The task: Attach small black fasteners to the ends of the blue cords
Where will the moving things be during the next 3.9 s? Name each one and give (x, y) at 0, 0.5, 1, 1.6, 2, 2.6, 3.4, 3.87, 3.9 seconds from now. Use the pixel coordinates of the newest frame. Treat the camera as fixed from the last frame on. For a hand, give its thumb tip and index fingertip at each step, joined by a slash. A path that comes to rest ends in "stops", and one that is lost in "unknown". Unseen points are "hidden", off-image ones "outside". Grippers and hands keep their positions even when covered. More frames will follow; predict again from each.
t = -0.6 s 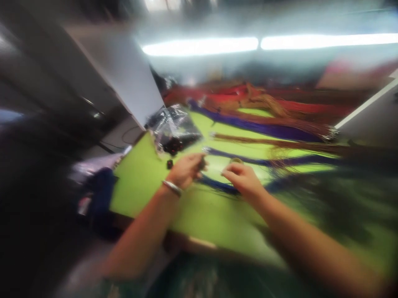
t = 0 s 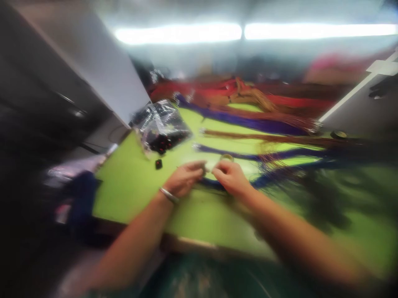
right hand: (215, 171)/(216, 178) (207, 179)/(208, 186) (213, 170)/(216, 176) (214, 172)/(219, 180) (214, 175)/(219, 180) (213, 170)/(214, 175) (210, 171)/(216, 178) stops

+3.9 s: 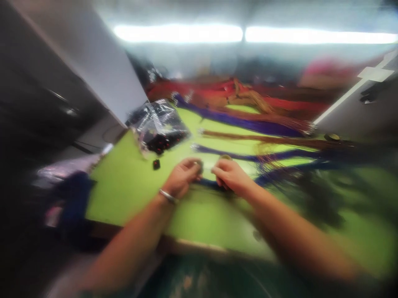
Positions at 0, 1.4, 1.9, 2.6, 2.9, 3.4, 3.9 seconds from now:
small black fastener: (200, 167) hidden (200, 167) (206, 170) (209, 172) (208, 172) (211, 174)
left hand: (203, 166)/(201, 161) (209, 177)/(210, 174) (203, 167)/(203, 160) (207, 170)/(208, 163) (209, 172)/(208, 166) (209, 172)/(208, 166) (213, 176)/(212, 171)
right hand: (212, 170)/(216, 178) (200, 151)/(200, 151) (228, 141)/(227, 144) (216, 172)/(218, 178) (216, 172)/(217, 178) (218, 173)/(216, 178) (217, 177)/(218, 182)

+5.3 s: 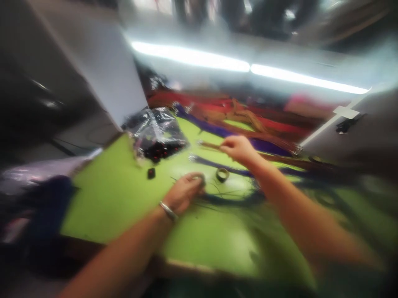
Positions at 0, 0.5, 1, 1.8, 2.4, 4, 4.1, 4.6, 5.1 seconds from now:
bundle of dark blue cords: (233, 202) (233, 202) (233, 202) (233, 202) (233, 202) (222, 207) (221, 208) (218, 207) (227, 215)
left hand: (205, 180)/(204, 176) (201, 186)/(199, 184) (203, 181)/(204, 174) (207, 186)/(207, 178) (208, 187)/(207, 179) (190, 181)/(194, 178) (191, 183)/(197, 178) (194, 190)/(190, 195) (192, 189)/(189, 188)
right hand: (223, 150)/(220, 151) (189, 179)/(190, 184) (213, 174)/(210, 179) (215, 182)/(215, 188) (215, 184)/(214, 188) (243, 196)/(237, 193) (243, 196)/(237, 193) (240, 190)/(241, 191) (245, 182)/(243, 179)

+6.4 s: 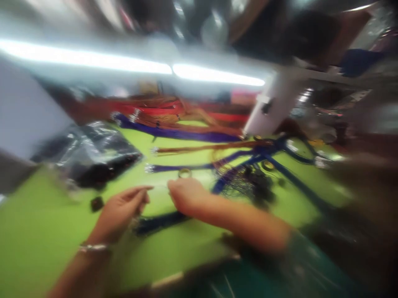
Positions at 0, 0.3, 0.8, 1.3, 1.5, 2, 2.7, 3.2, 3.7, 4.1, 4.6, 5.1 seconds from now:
small black fastener: (96, 204) (96, 204) (96, 204) (95, 195) (125, 192) (158, 185) (147, 186) (154, 190) (157, 192) (155, 190) stops
left hand: (148, 193)/(151, 190) (139, 189)/(143, 188) (83, 187)/(78, 193) (111, 195)/(108, 194) (129, 184)/(131, 183) (155, 181)/(160, 187) (147, 185)/(149, 179) (154, 188)/(159, 182) (158, 193)/(160, 185) (157, 186)/(159, 182) (156, 187)/(158, 185) (155, 186)/(158, 186)
right hand: (174, 194)/(171, 192) (149, 194)/(148, 200) (164, 187)/(162, 187) (164, 188)/(167, 194) (165, 188)/(167, 194) (160, 188)/(164, 196) (164, 189)/(166, 196) (165, 191)/(167, 199) (167, 193)/(171, 199) (165, 187)/(169, 193) stops

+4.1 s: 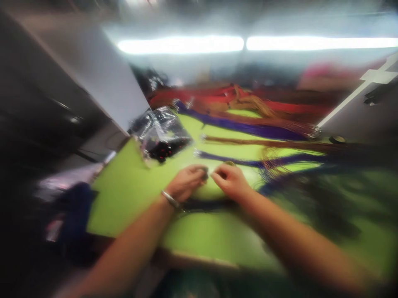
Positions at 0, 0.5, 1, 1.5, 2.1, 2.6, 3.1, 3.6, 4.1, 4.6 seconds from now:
small black fastener: (205, 175) (203, 175) (203, 175) (208, 175) (200, 183) (199, 179) (198, 173) (205, 174) stops
single thin blue cord: hidden hidden hidden hidden hidden hidden (227, 184) (214, 173) hidden hidden
left hand: (207, 172)/(207, 168) (206, 172)/(206, 170) (205, 171)/(206, 172) (209, 176)/(208, 171) (204, 187)/(205, 183) (203, 184)/(205, 179) (203, 172)/(203, 167) (206, 174)/(206, 168) (207, 175)/(206, 170) (208, 172)/(208, 174)
right hand: (213, 175)/(215, 181) (215, 176)/(213, 179) (215, 176)/(214, 179) (214, 177)/(214, 181) (212, 161)/(210, 161) (211, 154)/(212, 157) (215, 164)/(212, 167) (216, 173)/(217, 177) (215, 175)/(218, 179) (217, 174)/(219, 181)

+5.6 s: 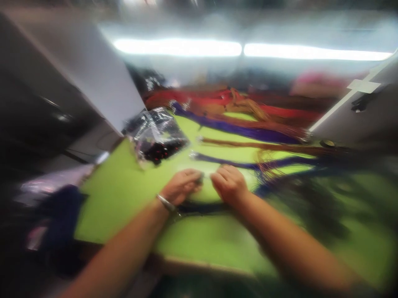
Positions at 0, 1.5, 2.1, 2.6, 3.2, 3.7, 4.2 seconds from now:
left hand: (203, 174)/(202, 176) (209, 180)/(208, 181) (205, 174)/(204, 170) (204, 173)/(203, 170) (204, 173)/(202, 170) (207, 172)/(206, 167) (207, 173)/(207, 168)
right hand: (214, 177)/(217, 184) (212, 183)/(215, 186) (215, 147)/(214, 149) (212, 143)/(213, 145) (215, 140)/(216, 143) (215, 169)/(214, 172) (217, 169)/(215, 172)

